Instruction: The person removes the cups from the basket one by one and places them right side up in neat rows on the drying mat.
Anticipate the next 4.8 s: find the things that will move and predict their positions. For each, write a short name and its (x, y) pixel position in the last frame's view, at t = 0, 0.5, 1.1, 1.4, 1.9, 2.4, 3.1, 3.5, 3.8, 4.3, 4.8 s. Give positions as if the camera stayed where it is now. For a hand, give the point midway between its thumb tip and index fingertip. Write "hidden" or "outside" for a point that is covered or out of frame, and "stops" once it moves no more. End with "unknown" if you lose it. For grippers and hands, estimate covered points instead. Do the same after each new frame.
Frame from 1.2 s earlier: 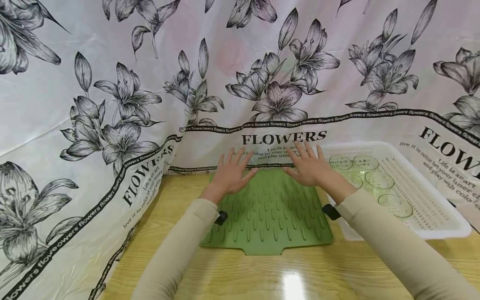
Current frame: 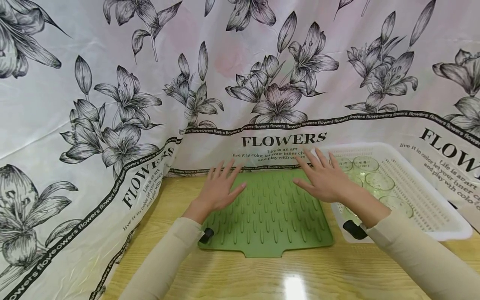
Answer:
left hand: (248, 173) (242, 180) (235, 186) (233, 192) (227, 203) (225, 211) (222, 215) unknown

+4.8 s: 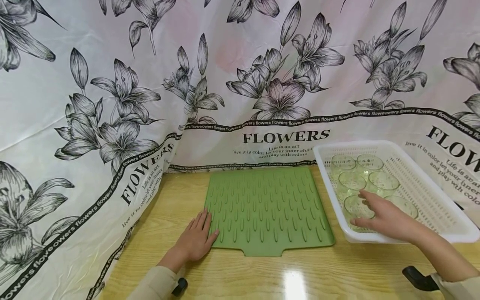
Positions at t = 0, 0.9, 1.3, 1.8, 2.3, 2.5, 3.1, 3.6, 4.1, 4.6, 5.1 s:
clear green glass cup: (357, 212) (358, 211) (358, 210) (357, 210) (358, 207) (358, 206) (358, 202) (359, 195) (353, 191) (350, 189) (342, 183)
right hand: (355, 204) (356, 210) (356, 210) (356, 208) (356, 206) (356, 205) (356, 201) (359, 192) (355, 188) (353, 184) (345, 177)

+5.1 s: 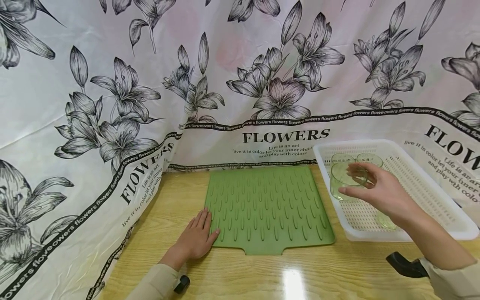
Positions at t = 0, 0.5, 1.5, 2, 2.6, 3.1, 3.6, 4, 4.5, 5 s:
clear green glass cup: (345, 180) (334, 174) (314, 165) (304, 161) (293, 155) (287, 152) (278, 154) (270, 157) (264, 163) (261, 169)
right hand: (346, 175) (333, 169) (315, 161) (306, 157) (295, 150) (288, 148) (279, 151) (272, 153) (266, 160) (261, 165)

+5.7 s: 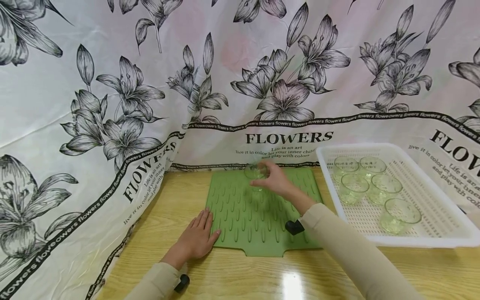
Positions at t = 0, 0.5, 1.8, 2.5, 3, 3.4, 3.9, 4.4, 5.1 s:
clear green glass cup: (257, 178) (252, 179) (241, 184) stops
right hand: (257, 173) (252, 174) (243, 179) (241, 178) (242, 179) (246, 179) (257, 179) (262, 182) (272, 183)

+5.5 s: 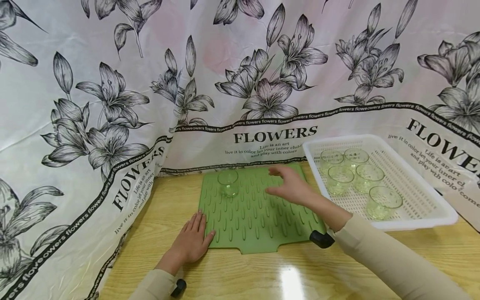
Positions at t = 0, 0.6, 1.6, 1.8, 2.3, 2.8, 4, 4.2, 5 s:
right hand: (270, 179) (289, 182) (322, 188) (330, 189) (359, 186) (378, 186) (383, 194) (383, 195) (381, 199)

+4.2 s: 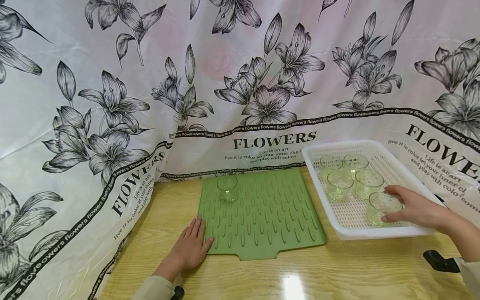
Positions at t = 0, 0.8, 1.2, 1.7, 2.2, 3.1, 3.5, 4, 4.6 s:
clear green glass cup: (383, 209) (382, 207) (383, 203) (384, 197) (387, 188) (373, 181) (368, 179) (361, 180) (352, 177)
right hand: (382, 201) (381, 204) (381, 200) (384, 192) (387, 186) (375, 178) (369, 177) (362, 176) (353, 174)

